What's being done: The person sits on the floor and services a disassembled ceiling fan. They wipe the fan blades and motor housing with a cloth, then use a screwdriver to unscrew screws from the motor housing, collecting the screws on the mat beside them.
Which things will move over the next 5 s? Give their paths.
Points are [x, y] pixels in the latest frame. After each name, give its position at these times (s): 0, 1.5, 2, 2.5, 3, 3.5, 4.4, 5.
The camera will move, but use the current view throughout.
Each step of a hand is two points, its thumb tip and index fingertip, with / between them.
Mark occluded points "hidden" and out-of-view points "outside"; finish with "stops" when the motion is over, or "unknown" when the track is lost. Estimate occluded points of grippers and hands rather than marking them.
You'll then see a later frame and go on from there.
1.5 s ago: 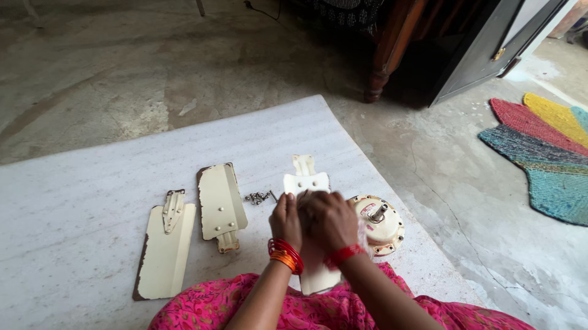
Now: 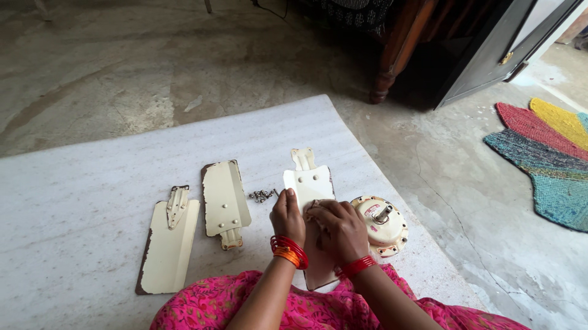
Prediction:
cream fan blade: [313, 220] [260, 191] [314, 192] [287, 173] [221, 193] [222, 200] stops
cream fan blade: [169, 244] [169, 244] [169, 244] [169, 244] [169, 244] [169, 244] [173, 235] [172, 231]
pinkish patterned cloth: [322, 220] [333, 250] [336, 246] [337, 226] [332, 235] [337, 236] [348, 239] [342, 235]
left hand: [289, 190]/[297, 198] [233, 201]/[234, 198] [245, 187]/[249, 188] [234, 195]/[236, 186] [227, 218]/[218, 209] [228, 217]/[223, 217] [198, 234]/[143, 223] [189, 235]/[136, 226]
right hand: [321, 225]/[311, 213] [326, 234]/[327, 227] [352, 197]/[346, 207] [357, 185]/[346, 197] [346, 192]/[337, 200] [350, 196]/[344, 202] [360, 197]/[355, 202] [353, 194]/[345, 201]

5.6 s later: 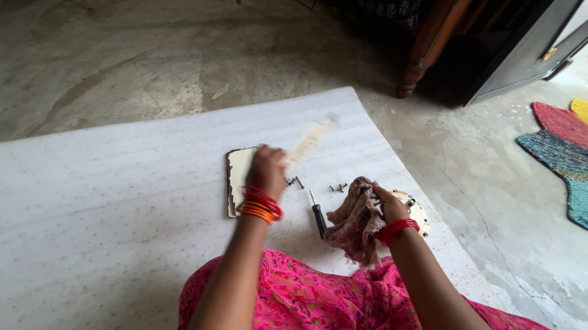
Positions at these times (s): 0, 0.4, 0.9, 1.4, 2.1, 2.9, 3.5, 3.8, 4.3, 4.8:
cream fan blade: [292, 160] [339, 201] [348, 205] [334, 189] [347, 190] [346, 186] [346, 186] [352, 189] stops
pinkish patterned cloth: [356, 223] [373, 223] [388, 226] [387, 197] [368, 210] [359, 198] [364, 212] [388, 173] [380, 168] [377, 175]
left hand: [281, 162]/[283, 148] [352, 206]/[352, 204] [330, 200]/[323, 201] [317, 180]/[315, 190] [333, 183]/[330, 194] [329, 181]/[328, 192] [330, 181]/[323, 194] [337, 184]/[331, 195] [339, 185]/[335, 193] [341, 186]/[334, 196]
right hand: [375, 182]/[368, 189] [398, 180]/[384, 189] [399, 178]/[391, 181] [412, 167]/[410, 163] [339, 220]/[334, 201] [349, 204]/[345, 190] [366, 203]/[361, 189] [391, 165]/[388, 150] [382, 166]/[374, 157] [381, 183]/[374, 166]

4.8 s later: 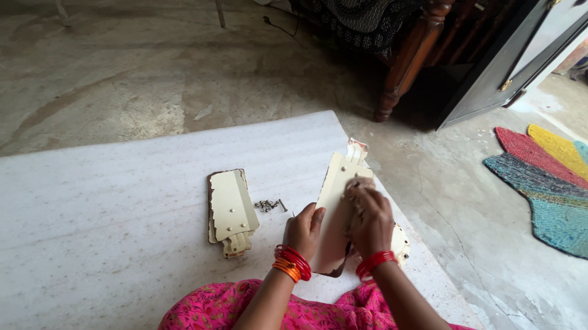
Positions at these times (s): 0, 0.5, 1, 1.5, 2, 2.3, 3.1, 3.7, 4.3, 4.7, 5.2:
cream fan blade: [339, 211] [341, 214] [333, 205] [299, 193] [338, 213] [335, 212] [336, 223] [330, 216] [298, 195] [308, 204] [295, 200]
pinkish patterned cloth: [358, 197] [364, 189] [352, 209] [327, 232] [339, 209] [346, 221] [345, 213] [355, 217] [328, 260] [332, 263] [323, 259]
left hand: [324, 208]/[317, 219] [329, 210]/[322, 218] [314, 200]/[315, 213] [279, 188]/[286, 209] [320, 204]/[320, 218] [315, 204]/[316, 223] [323, 213]/[320, 227] [313, 206]/[311, 222] [283, 195]/[287, 208] [317, 208]/[281, 192] [294, 197]/[295, 193]
right hand: [363, 204]/[356, 188] [369, 189]/[363, 169] [329, 228]/[323, 209] [324, 270]/[308, 248] [339, 207]/[331, 192] [330, 236]/[321, 221] [343, 219]/[337, 205] [356, 213]/[350, 196] [331, 233]/[334, 217] [339, 239]/[340, 222] [327, 236]/[330, 217]

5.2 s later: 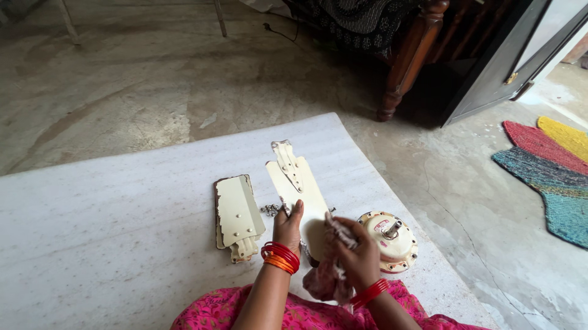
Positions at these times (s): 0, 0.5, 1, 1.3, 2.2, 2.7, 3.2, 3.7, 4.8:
cream fan blade: [301, 204] [320, 214] [323, 220] [329, 227] [297, 213] [325, 226] [315, 216] [301, 209] [305, 201]
pinkish patterned cloth: [331, 261] [353, 224] [335, 234] [333, 241] [320, 241] [355, 207] [349, 260] [342, 242] [341, 257]
left hand: [300, 200]/[301, 197] [315, 212]/[315, 216] [315, 213]/[316, 222] [316, 208]/[318, 227] [278, 199]/[290, 216] [303, 201]/[299, 225] [292, 196]/[288, 219] [273, 196]/[285, 209] [283, 194]/[288, 209]
right hand: [334, 238]/[336, 219] [356, 199]/[363, 184] [329, 244]/[324, 233] [327, 229]/[323, 219] [320, 266]/[309, 250] [351, 198]/[350, 185] [346, 245]/[346, 231] [332, 221]/[333, 209] [337, 227]/[336, 213]

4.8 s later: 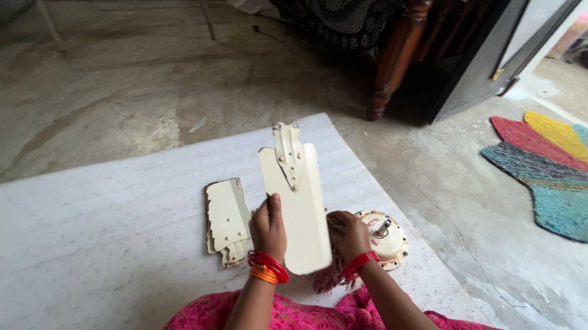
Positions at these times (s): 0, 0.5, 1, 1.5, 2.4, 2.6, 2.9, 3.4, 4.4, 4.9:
cream fan blade: [295, 203] [204, 200] [233, 210] [221, 222] [223, 215] stops
pinkish patterned cloth: [334, 257] [331, 248] [335, 258] [330, 258] [325, 261] [326, 264] [326, 259] [300, 244] [177, 233] [174, 261]
left hand: [275, 196]/[280, 211] [209, 204]/[209, 189] [232, 214]/[242, 211] [209, 222]/[203, 220] [208, 224]/[209, 232] [211, 219]/[212, 223] [221, 211]/[202, 224] [300, 223]/[298, 187] [173, 217]/[154, 211] [244, 239]/[229, 205]
right hand: [330, 227]/[328, 213] [337, 217]/[339, 207] [341, 231]/[341, 217] [336, 233]/[337, 221] [333, 234]/[333, 222] [334, 238]/[336, 225] [334, 232]/[335, 220] [305, 204]/[307, 190] [397, 247]/[399, 237] [389, 247]/[392, 236]

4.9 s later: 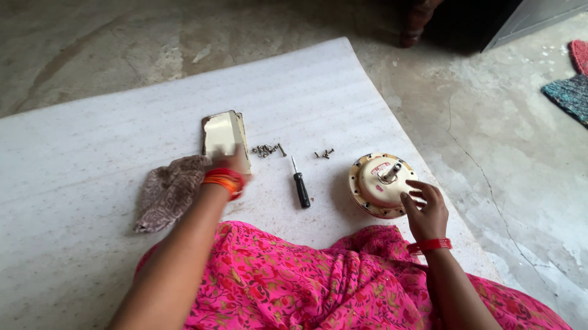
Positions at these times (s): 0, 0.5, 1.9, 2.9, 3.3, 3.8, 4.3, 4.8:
round cream fan motor housing: [383, 185] [384, 186] [362, 195] [366, 201] [363, 206] stops
left hand: [253, 177]/[239, 143] [353, 168]/[345, 165] [334, 195]/[329, 207] [334, 199]/[330, 203] [333, 207]/[328, 209] [331, 215]/[324, 213] [331, 212]/[324, 212] [329, 210]/[324, 203]
right hand: [403, 193]/[409, 182] [412, 198]/[417, 187] [397, 206]/[399, 189] [405, 225]/[405, 217] [404, 234]/[405, 225] [403, 241]/[406, 231] [403, 241]/[404, 231] [399, 241]/[398, 233]

